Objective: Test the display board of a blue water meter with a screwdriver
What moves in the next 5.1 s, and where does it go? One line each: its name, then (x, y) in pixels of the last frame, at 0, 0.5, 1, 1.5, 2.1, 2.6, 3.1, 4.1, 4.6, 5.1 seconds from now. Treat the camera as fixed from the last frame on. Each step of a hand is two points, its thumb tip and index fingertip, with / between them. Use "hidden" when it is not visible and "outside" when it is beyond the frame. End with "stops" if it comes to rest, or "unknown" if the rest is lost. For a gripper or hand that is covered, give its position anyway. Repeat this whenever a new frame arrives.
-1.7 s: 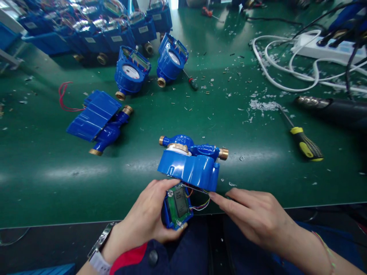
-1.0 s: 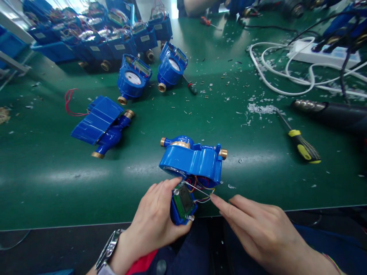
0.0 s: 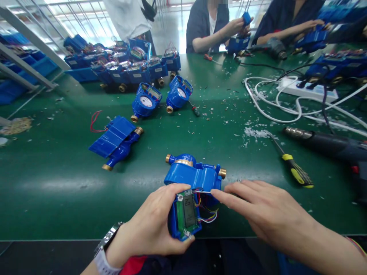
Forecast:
blue water meter body: (194, 176) (196, 165) (197, 160) (199, 159) (202, 159) (203, 159) (200, 162) (194, 170) stops
LCD display board in blue holder: (186, 215) (187, 190) (189, 176) (189, 175) (194, 174) (194, 175) (191, 184) (184, 205) (186, 204) (189, 207)
thin screwdriver with dark handle: (218, 193) (215, 170) (213, 160) (214, 155) (217, 155) (218, 156) (231, 160) (214, 191) (214, 187) (218, 184)
left hand: (183, 231)/(190, 189) (185, 207)/(191, 168) (194, 188)/(188, 156) (195, 187)/(190, 154) (199, 187)/(196, 155) (199, 192)/(198, 155) (195, 203)/(191, 165) (191, 228)/(184, 185) (191, 225)/(185, 184) (192, 231)/(191, 187)
right hand: (245, 197)/(215, 195) (233, 170)/(211, 173) (225, 164)/(208, 161) (225, 157)/(210, 157) (225, 155)/(210, 158) (223, 154)/(210, 158) (235, 166)/(221, 161) (233, 194)/(213, 193) (227, 189)/(210, 190) (225, 184)/(213, 191)

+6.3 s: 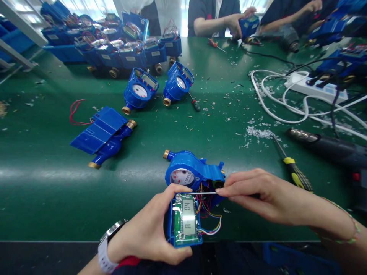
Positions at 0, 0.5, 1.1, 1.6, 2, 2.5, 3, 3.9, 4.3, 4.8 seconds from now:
LCD display board in blue holder: (186, 219) (187, 213) (187, 213) (188, 219) (189, 217) (191, 213) (192, 216) (191, 214) (184, 219) (185, 220)
thin screwdriver with dark handle: (222, 193) (225, 191) (223, 202) (226, 196) (226, 191) (228, 200) (229, 204) (238, 188) (229, 210) (219, 216)
left hand: (187, 250)/(191, 193) (189, 244)/(193, 191) (192, 240)/(191, 189) (189, 251)/(194, 196) (190, 250)/(198, 196) (192, 242)/(195, 190) (195, 243)/(197, 192) (193, 242)/(195, 190) (186, 242)/(188, 193) (187, 239)/(185, 198)
right hand: (229, 195)/(216, 202) (237, 195)/(218, 197) (241, 209)/(219, 203) (233, 198)/(218, 205) (233, 194)/(220, 198) (248, 207)/(224, 201) (253, 212)/(224, 206) (249, 192)/(228, 190) (252, 220)/(226, 212) (240, 227)/(215, 217)

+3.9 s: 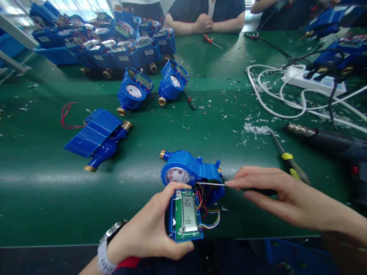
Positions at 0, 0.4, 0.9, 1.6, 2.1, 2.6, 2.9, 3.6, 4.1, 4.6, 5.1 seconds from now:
blue water meter body: (191, 173) (191, 174) (190, 176) (190, 174) (190, 174) (190, 174) (190, 174) (189, 175) (190, 174) (180, 191) (180, 193)
LCD display board in blue holder: (186, 215) (180, 220) (181, 221) (187, 218) (187, 218) (187, 217) (188, 218) (187, 218) (179, 223) (162, 229) (161, 227)
thin screwdriver with dark handle: (233, 186) (224, 210) (214, 216) (219, 218) (217, 219) (215, 223) (214, 224) (211, 222) (206, 225) (186, 229) (180, 230)
left hand: (188, 243)/(190, 190) (183, 243)/(183, 193) (184, 239)/(181, 198) (190, 233)/(187, 197) (191, 232)/(187, 197) (190, 231)/(187, 196) (190, 230)/(187, 196) (189, 228)/(186, 197) (183, 233)/(177, 199) (167, 242)/(159, 205) (166, 238)/(160, 208)
right hand: (244, 191)/(223, 190) (247, 219)/(221, 212) (235, 226)/(210, 217) (250, 237)/(218, 218) (248, 240)/(215, 221) (241, 243)/(213, 224) (239, 253)/(214, 226) (232, 247)/(208, 218) (228, 245)/(203, 223) (204, 250)/(181, 232) (195, 243)/(175, 227)

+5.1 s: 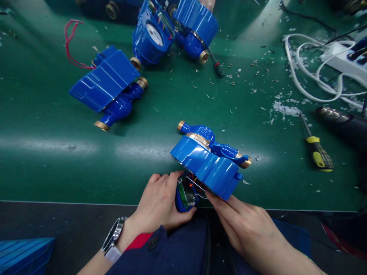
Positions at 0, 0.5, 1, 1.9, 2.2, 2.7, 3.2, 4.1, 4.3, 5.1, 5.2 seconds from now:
right hand: (230, 208)/(205, 194) (233, 211)/(207, 193) (235, 217)/(208, 195) (228, 219)/(205, 196) (223, 221)/(204, 196) (220, 217)/(203, 196) (224, 212)/(204, 198) (220, 205)/(202, 197) (220, 200)/(206, 197) (218, 198)/(210, 203) (223, 202)/(205, 191)

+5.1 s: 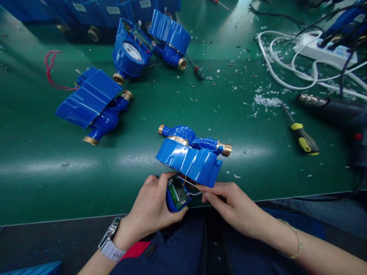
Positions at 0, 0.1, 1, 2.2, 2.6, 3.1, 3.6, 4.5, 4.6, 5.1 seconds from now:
blue water meter body: (191, 157) (191, 156) (192, 157) (191, 156) (193, 152) (195, 147) (196, 147) (203, 144) stops
LCD display board in blue holder: (178, 194) (177, 193) (178, 193) (177, 192) (174, 196) (184, 190) (189, 189) (194, 182) (194, 182) (199, 183)
thin screwdriver with dark handle: (204, 189) (203, 189) (202, 188) (200, 188) (206, 186) (230, 183) stops
left hand: (181, 203)/(176, 178) (180, 202)/(176, 177) (181, 202)/(176, 176) (179, 202)/(175, 174) (178, 208)/(179, 175) (186, 205)/(188, 165) (191, 199)/(191, 165) (198, 194)/(193, 159) (198, 192)/(193, 158) (200, 191)/(197, 158)
right hand: (207, 194)/(201, 201) (212, 198)/(195, 190) (204, 192)/(206, 207) (207, 194)/(193, 187) (212, 192)/(198, 184) (237, 191)/(221, 182) (246, 195)/(222, 182) (250, 193)/(224, 178) (250, 192)/(224, 179) (254, 196)/(224, 178)

